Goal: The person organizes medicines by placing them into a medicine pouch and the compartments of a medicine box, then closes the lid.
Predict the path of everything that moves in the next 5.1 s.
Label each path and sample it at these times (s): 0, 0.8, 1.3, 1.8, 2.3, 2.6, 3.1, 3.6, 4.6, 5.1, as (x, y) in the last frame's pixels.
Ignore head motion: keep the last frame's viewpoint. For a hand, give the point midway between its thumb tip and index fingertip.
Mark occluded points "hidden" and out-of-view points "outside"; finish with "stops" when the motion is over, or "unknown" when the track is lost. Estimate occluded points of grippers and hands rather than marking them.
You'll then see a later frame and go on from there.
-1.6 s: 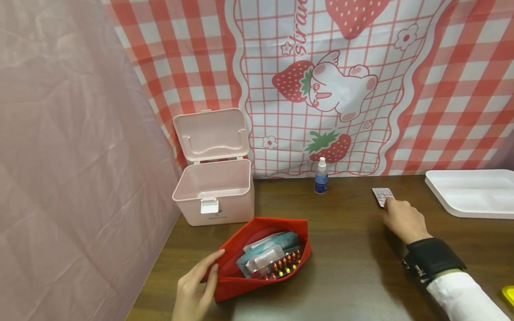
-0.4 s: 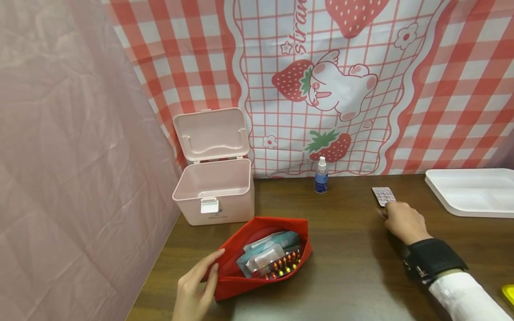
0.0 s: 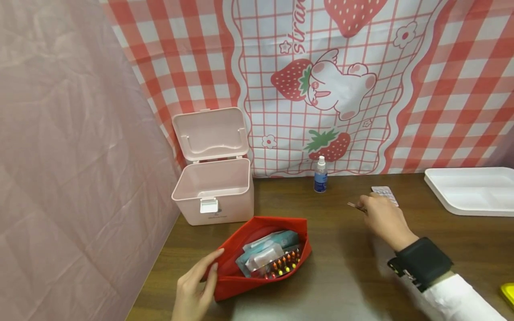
capsule blister strip: (356, 206) (305, 220) (269, 253) (266, 267) (268, 268) (273, 267) (278, 267) stops
right hand: (366, 211) (318, 223) (281, 250) (275, 262) (276, 261) (278, 255) (299, 217) (342, 202) (383, 200) (383, 201)

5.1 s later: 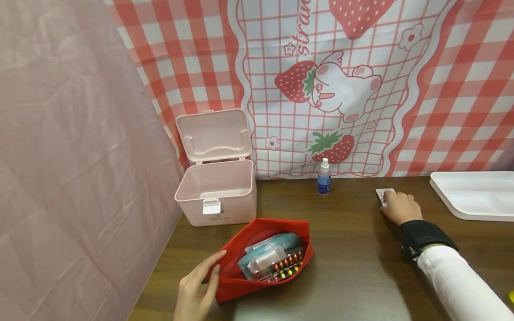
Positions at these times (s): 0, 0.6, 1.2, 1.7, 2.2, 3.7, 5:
silver pill blister pack: (384, 196) (383, 192) (389, 195) (374, 196) (347, 202) (273, 268) (280, 265)
right hand: (387, 204) (393, 202) (401, 201) (387, 200) (362, 204) (289, 263) (291, 244)

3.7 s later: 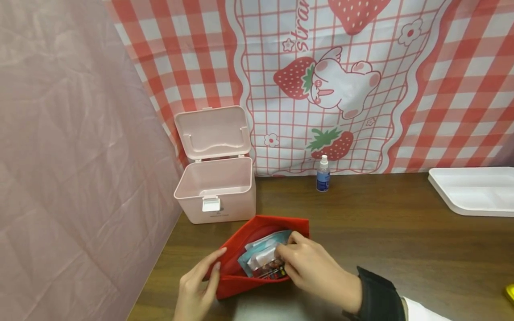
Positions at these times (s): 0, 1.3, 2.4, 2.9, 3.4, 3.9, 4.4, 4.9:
right hand: (289, 260) (291, 241) (330, 194) (335, 173) (328, 163) (328, 165) (332, 167) (325, 162)

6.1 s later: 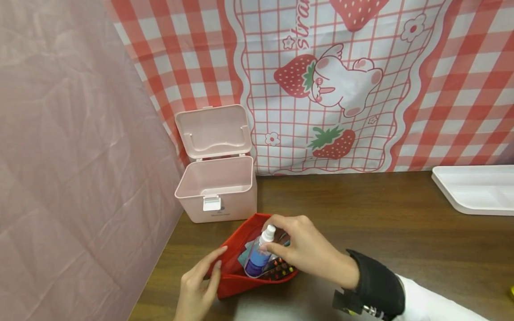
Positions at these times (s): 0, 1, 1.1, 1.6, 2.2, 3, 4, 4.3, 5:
red zipper pouch: (264, 256) (264, 255) (264, 256) (264, 256) (264, 256) (265, 256) (283, 236) stops
small blue-label spray bottle: (260, 252) (253, 262) (253, 263) (255, 271) (299, 245) stops
left hand: (227, 254) (229, 254) (229, 254) (229, 254) (229, 254) (229, 254) (250, 237) (253, 229) (255, 232)
right hand: (267, 240) (265, 254) (264, 257) (266, 271) (280, 254) (303, 229) (323, 199) (323, 193) (306, 226)

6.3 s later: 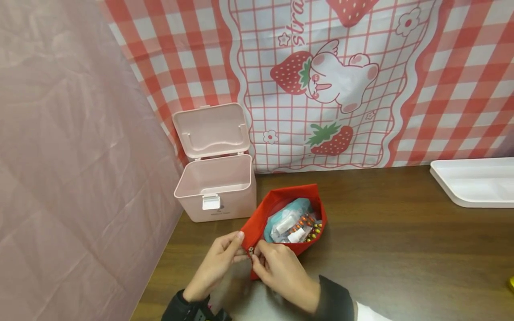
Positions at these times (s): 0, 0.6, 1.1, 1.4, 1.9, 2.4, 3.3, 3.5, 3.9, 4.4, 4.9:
red zipper pouch: (284, 228) (284, 228) (284, 229) (284, 230) (285, 230) (281, 231) (277, 237) (277, 237) (279, 235) stops
left hand: (254, 233) (254, 234) (257, 237) (257, 238) (258, 241) (258, 243) (249, 242) stops
right hand: (261, 257) (257, 257) (265, 256) (270, 255) (272, 254) (276, 252) (313, 220) (320, 212) (328, 199) stops

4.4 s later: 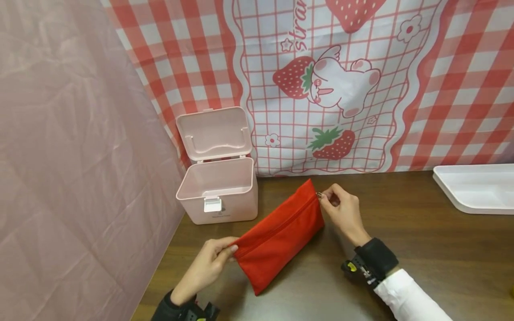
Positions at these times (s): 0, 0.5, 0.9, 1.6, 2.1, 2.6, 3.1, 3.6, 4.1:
red zipper pouch: (280, 237) (281, 237) (283, 241) (281, 240) (258, 222) (226, 193) (209, 171) (206, 169) (203, 170)
left hand: (249, 245) (249, 243) (255, 252) (263, 265) (229, 238) (190, 203) (175, 172) (171, 165) (170, 165)
right hand: (329, 198) (329, 199) (328, 207) (321, 226) (304, 218) (273, 196) (255, 179) (250, 179) (251, 183)

